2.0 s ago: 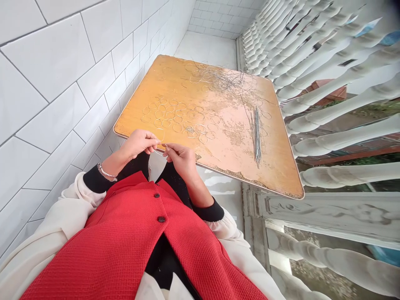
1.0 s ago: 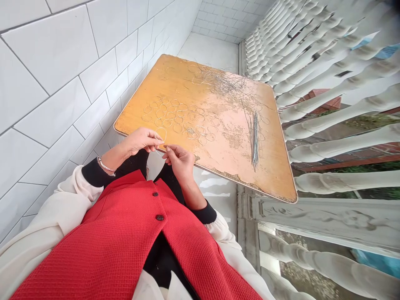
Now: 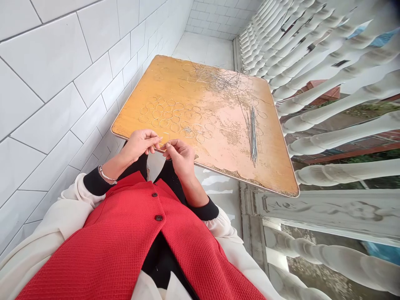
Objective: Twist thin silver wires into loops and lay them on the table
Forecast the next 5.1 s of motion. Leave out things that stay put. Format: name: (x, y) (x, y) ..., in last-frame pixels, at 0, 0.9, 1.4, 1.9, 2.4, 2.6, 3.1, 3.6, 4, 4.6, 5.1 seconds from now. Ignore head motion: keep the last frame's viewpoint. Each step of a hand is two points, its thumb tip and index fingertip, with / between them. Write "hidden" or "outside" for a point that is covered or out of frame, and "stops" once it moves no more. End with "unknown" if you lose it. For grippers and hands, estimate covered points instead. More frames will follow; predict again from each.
thin silver wire loop: (163, 141) (165, 141) (166, 143) (164, 144) (166, 145) (163, 147) (167, 146) (164, 144) (163, 144) (166, 147) (167, 151)
left hand: (162, 139)/(158, 143) (162, 139)/(161, 145) (164, 142)/(163, 146) (162, 137)/(160, 141) (166, 145)/(164, 149) (164, 144)/(161, 148) (168, 144)/(165, 151) (165, 141)/(160, 147) (161, 137)/(158, 144) (165, 140)/(161, 147) (167, 143)/(164, 154)
right hand: (166, 143)/(167, 148) (168, 142)/(168, 147) (169, 141)/(168, 146) (173, 148)/(166, 149) (172, 145)/(167, 148) (170, 146)/(165, 149) (171, 145)/(167, 145) (167, 148)/(167, 150) (164, 148)/(166, 145) (172, 140)/(171, 145) (176, 137)/(174, 141)

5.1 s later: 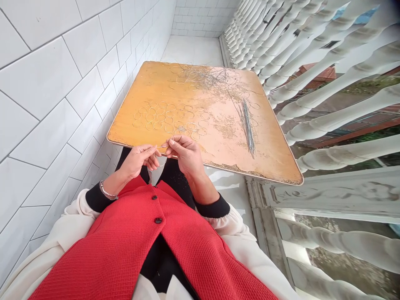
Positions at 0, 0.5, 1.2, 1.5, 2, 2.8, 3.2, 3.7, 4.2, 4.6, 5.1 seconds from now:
thin silver wire loop: (161, 153) (162, 160) (166, 168) (166, 162) (165, 157) (166, 159) (167, 157) (163, 153) (162, 156) (159, 149) (158, 142)
left hand: (160, 146)/(159, 156) (160, 149)/(157, 156) (160, 145)/(157, 149) (158, 144)/(156, 148) (158, 146)/(156, 150) (159, 142)/(157, 145) (163, 147)/(163, 152) (162, 144)/(159, 152) (161, 144)/(160, 150) (155, 139)/(155, 144) (157, 146)/(155, 152)
right hand: (168, 139)/(168, 143) (167, 141)/(167, 145) (163, 147)/(161, 151) (166, 147)/(160, 145) (171, 145)/(166, 143) (168, 140)/(166, 140) (169, 140)/(165, 138) (167, 143)/(165, 143) (166, 143)/(166, 147) (169, 146)/(165, 146) (160, 150)/(158, 153)

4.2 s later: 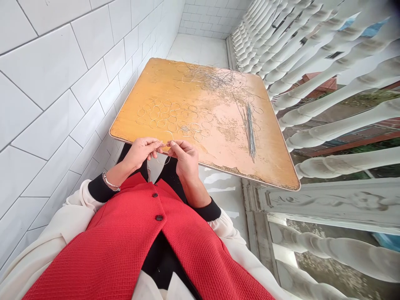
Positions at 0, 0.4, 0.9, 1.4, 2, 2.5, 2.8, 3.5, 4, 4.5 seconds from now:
thin silver wire loop: (165, 154) (162, 147) (162, 140) (162, 140) (165, 146) (166, 152) (166, 153) (166, 157) (166, 155) (165, 147)
left hand: (165, 142)/(163, 148) (158, 136)/(158, 142) (160, 144)/(158, 150) (161, 145)/(158, 152) (163, 144)/(160, 151) (166, 148)/(161, 155) (166, 147)/(160, 155) (167, 150)/(161, 158) (166, 151)/(166, 153) (162, 147)/(161, 148)
right hand: (170, 141)/(169, 145) (173, 144)/(168, 144) (163, 148)/(161, 151) (162, 149)/(159, 148) (170, 142)/(165, 144) (169, 142)/(164, 143) (170, 142)/(164, 142) (174, 145)/(159, 134) (179, 140)/(163, 129) (175, 142)/(163, 139)

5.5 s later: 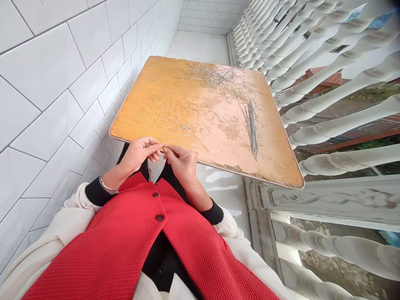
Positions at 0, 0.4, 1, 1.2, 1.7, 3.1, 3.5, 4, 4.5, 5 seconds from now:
thin silver wire loop: (166, 137) (164, 140) (166, 144) (167, 144) (166, 146) (165, 148) (164, 148) stops
left hand: (166, 144)/(160, 149) (165, 145)/(160, 149) (164, 146)/(161, 144) (168, 148)/(161, 143) (172, 142)/(171, 138) (163, 152)/(169, 139) (162, 152)/(168, 141) (162, 150)/(165, 141) stops
right hand: (165, 149)/(159, 151) (164, 147)/(159, 149) (167, 146)/(164, 152) (168, 147)/(165, 154) (166, 149)/(165, 160) (170, 142)/(163, 151) (166, 145)/(160, 152) (170, 143)/(160, 150) (157, 152)/(160, 138) (161, 153)/(160, 133)

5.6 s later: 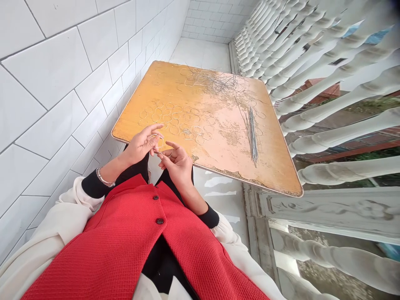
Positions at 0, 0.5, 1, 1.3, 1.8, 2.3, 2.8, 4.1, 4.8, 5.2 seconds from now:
thin silver wire loop: (157, 148) (164, 148) (167, 147) (171, 143) (171, 144) (169, 148) (171, 148) (172, 147) (169, 154) (182, 150)
left hand: (161, 136)/(163, 127) (167, 140)/(165, 145) (166, 144)/(164, 149) (167, 144)/(165, 151) (164, 151)/(162, 154) (165, 150)/(161, 154) (164, 151)/(165, 157) (173, 167)/(166, 153) (167, 149)/(166, 149) (183, 145)/(179, 148)
right hand: (159, 153)/(165, 143) (162, 153)/(168, 146) (170, 148)/(167, 154) (170, 148)/(169, 156) (176, 146)/(176, 149) (175, 144)/(175, 149) (178, 142)/(177, 146) (178, 141)/(177, 147) (176, 141)/(178, 147) (193, 134)/(187, 139)

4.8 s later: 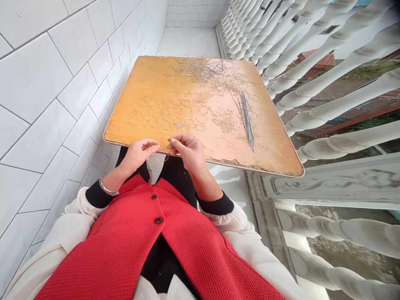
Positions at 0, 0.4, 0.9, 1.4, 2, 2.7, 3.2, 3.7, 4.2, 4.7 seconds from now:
thin silver wire loop: (162, 152) (175, 146) (180, 144) (179, 143) (180, 144) (179, 146) (175, 145) (174, 139) (178, 136) (176, 136)
left hand: (160, 147)/(159, 147) (175, 140)/(172, 144) (182, 138)/(175, 143) (179, 143)/(175, 145) (180, 144)/(174, 146) (180, 144)/(175, 145) (177, 140)/(173, 143) (174, 145)/(170, 146) (174, 136)/(172, 142) (175, 142)/(170, 145)
right hand: (167, 138)/(170, 143) (183, 129)/(179, 134) (184, 131)/(186, 136) (180, 135)/(179, 137) (186, 136)/(178, 135) (183, 135)/(177, 135) (178, 140)/(177, 148) (174, 143)/(177, 149) (179, 140)/(178, 146) (174, 142)/(175, 145)

